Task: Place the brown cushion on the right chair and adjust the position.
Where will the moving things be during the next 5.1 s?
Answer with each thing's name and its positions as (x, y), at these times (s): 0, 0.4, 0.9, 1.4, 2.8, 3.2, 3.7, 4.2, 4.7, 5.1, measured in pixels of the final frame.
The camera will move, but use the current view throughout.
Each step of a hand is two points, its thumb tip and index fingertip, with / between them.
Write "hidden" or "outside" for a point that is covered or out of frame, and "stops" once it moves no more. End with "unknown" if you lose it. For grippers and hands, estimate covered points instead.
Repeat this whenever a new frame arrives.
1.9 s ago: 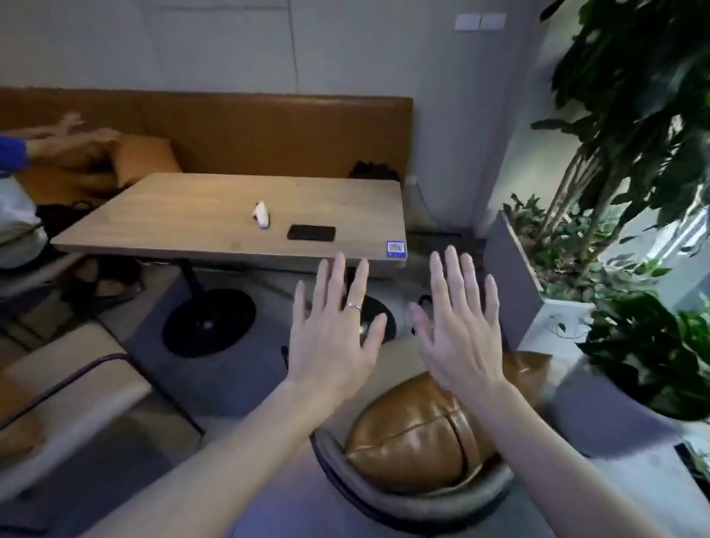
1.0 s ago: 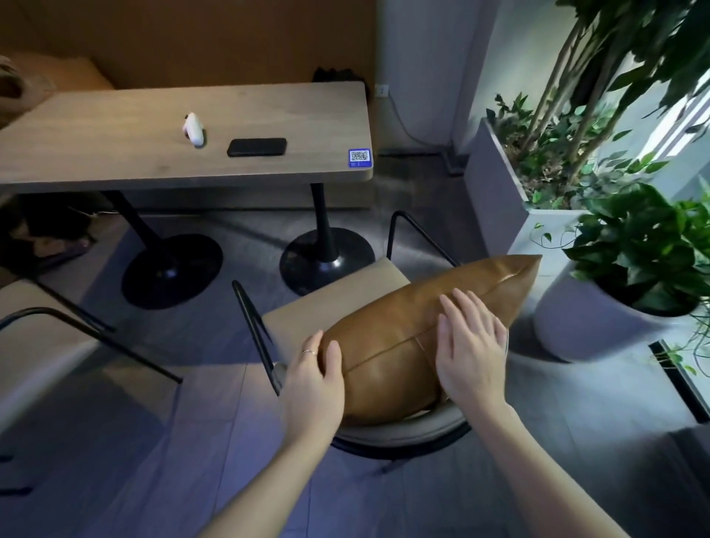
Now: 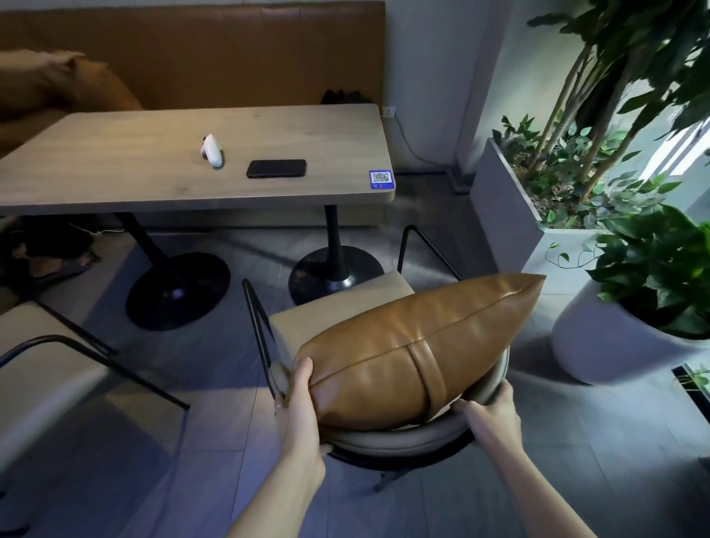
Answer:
brown leather cushion: (410, 353) (349, 331) (296, 303) (284, 298) (263, 283) (261, 285) (256, 282) (252, 277) stops
beige chair with black metal arms: (379, 375) (337, 358) (303, 338) (297, 344) (287, 338) (285, 340) (280, 340) (276, 334) stops
left hand: (307, 353)/(291, 378) (246, 317)/(241, 345) (193, 272)/(189, 302) (285, 277)/(263, 218) (347, 303)/(340, 236) (342, 312)/(338, 245) (341, 354)/(336, 268) (306, 373)/(331, 289) (308, 368)/(328, 288) (316, 362)/(332, 283)
right hand: (451, 405)/(482, 384) (381, 384)/(425, 379) (304, 348)/(352, 352) (357, 322)/(389, 304) (363, 300)/(396, 278) (366, 302)/(395, 284) (364, 304)/(390, 292) (357, 299)/(381, 290) (354, 301)/(370, 288) (356, 300)/(376, 286)

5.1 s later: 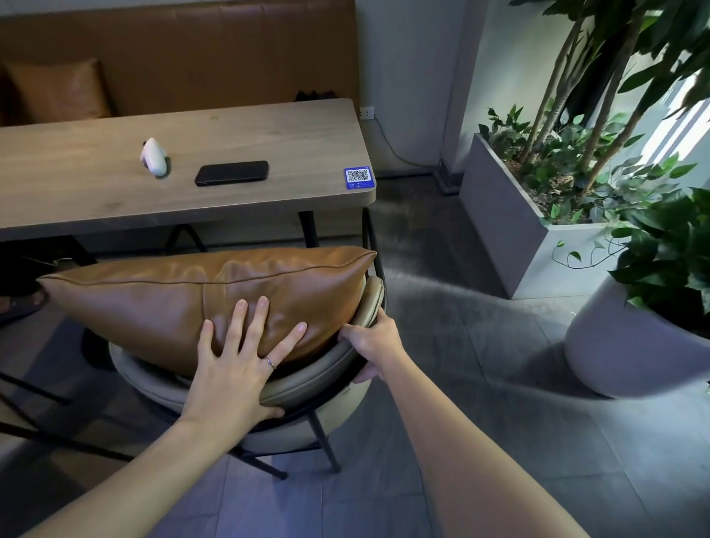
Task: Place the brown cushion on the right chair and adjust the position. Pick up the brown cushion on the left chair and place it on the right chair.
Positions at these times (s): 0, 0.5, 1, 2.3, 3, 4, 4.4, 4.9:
brown leather cushion: (211, 306) (224, 307) (228, 300) stops
beige chair with black metal arms: (251, 372) (261, 373) (251, 346) stops
beige chair with black metal arms: outside outside outside outside outside outside (3, 427) outside
left hand: (281, 427)/(296, 318) (277, 344)/(281, 309) unknown
right hand: (332, 336)/(359, 312) (342, 327)/(371, 323) outside unknown

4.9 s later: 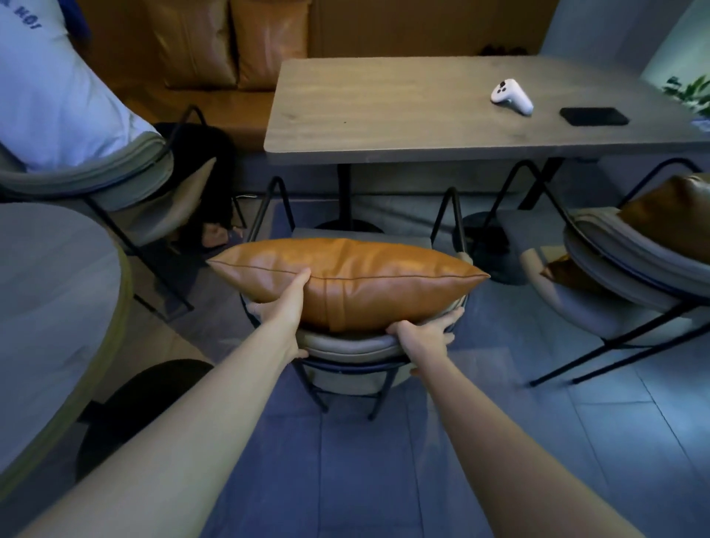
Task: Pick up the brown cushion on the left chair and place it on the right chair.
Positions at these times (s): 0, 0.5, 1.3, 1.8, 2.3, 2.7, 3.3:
tan leather cushion: (346, 283) (374, 266) (373, 265) (379, 260) (387, 255) (388, 256) (371, 254)
beige chair with black metal arms: (353, 322) (363, 305) (350, 307) (352, 303) (357, 299) (359, 300) (354, 304)
left hand: (310, 268)/(254, 305) (312, 249)/(284, 277) (286, 270)/(275, 285) (287, 250)/(288, 276) (299, 250)/(299, 271) (307, 268)/(296, 284) (292, 224)/(296, 210)
right hand: (393, 328)/(461, 310) (408, 305)/(473, 277) (294, 331)/(308, 304) (310, 314)/(314, 302) (324, 314)/(326, 305) (319, 313)/(325, 300) (346, 247)/(351, 250)

